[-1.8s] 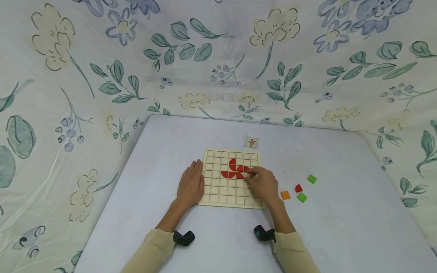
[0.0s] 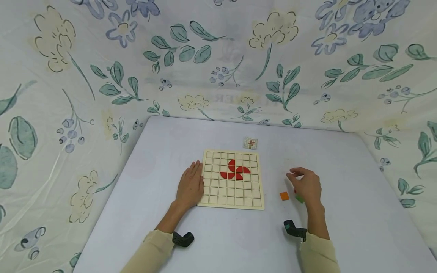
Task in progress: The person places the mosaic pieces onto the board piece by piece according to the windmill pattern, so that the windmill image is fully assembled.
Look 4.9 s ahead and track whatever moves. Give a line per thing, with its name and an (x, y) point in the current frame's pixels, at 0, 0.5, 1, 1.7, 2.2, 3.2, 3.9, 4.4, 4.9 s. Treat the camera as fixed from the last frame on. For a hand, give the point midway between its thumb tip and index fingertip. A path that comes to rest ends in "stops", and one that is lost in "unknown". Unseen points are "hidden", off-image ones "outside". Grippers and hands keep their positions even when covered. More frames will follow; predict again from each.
red quarter-circle mosaic piece: (296, 192) (296, 192) (296, 189) (297, 188) (295, 185) (289, 178) (279, 172) (268, 174) (254, 179)
right hand: (286, 173) (296, 181) (295, 190) (293, 191) (292, 187) (285, 176) (275, 171) (265, 172) (250, 178)

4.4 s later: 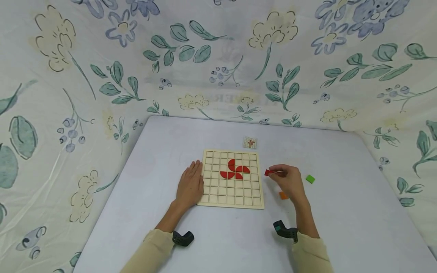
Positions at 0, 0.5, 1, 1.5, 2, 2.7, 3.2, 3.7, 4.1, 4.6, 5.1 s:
red quarter-circle mosaic piece: (268, 173) (253, 178) (242, 183) (239, 183) stops
right hand: (265, 172) (250, 177) (240, 180) (236, 180) (234, 182) (235, 184) (234, 185) (237, 176) (240, 172) (249, 173) (267, 172)

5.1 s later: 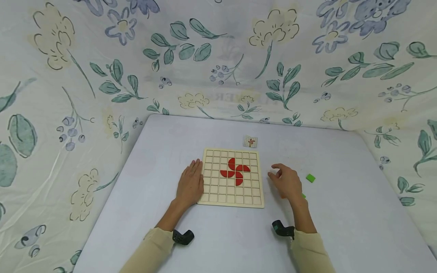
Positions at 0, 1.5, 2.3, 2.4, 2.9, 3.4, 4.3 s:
green square mosaic piece: (311, 178) (311, 178) (309, 177) (305, 181) (298, 185) (298, 185) (289, 181)
right hand: (267, 171) (308, 180) (308, 181) (309, 181) (296, 186) (295, 189) (287, 184)

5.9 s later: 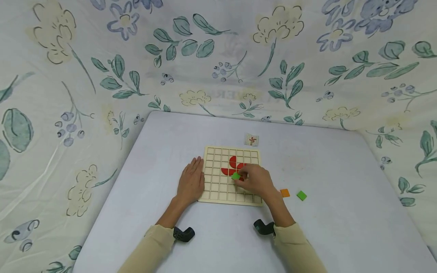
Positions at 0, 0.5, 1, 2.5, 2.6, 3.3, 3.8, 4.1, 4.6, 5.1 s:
right hand: (233, 180) (229, 182) (229, 180) (237, 178) (239, 178) (258, 180) (270, 183) (276, 185) (279, 191) (279, 192)

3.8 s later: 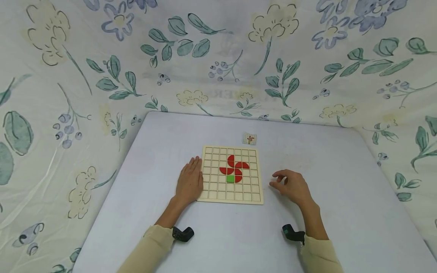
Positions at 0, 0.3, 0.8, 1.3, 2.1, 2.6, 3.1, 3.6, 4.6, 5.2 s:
orange square mosaic piece: hidden hidden (282, 190) (282, 189) (280, 185) (264, 182) (249, 179) (237, 182) (230, 186) (230, 188)
right hand: (268, 181) (274, 183) (277, 189) (277, 190) (274, 187) (259, 183) (242, 181) (230, 184) (224, 188) (226, 190)

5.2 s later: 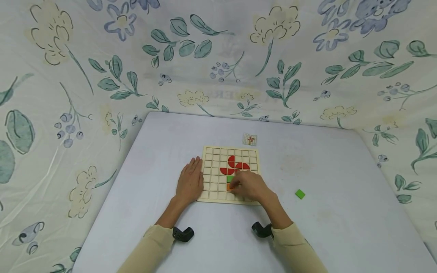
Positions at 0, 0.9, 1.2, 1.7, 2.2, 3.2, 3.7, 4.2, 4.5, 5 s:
right hand: (226, 190) (231, 187) (241, 181) (260, 178) (275, 179) (293, 190) (293, 190) (293, 191) (294, 190) (290, 188)

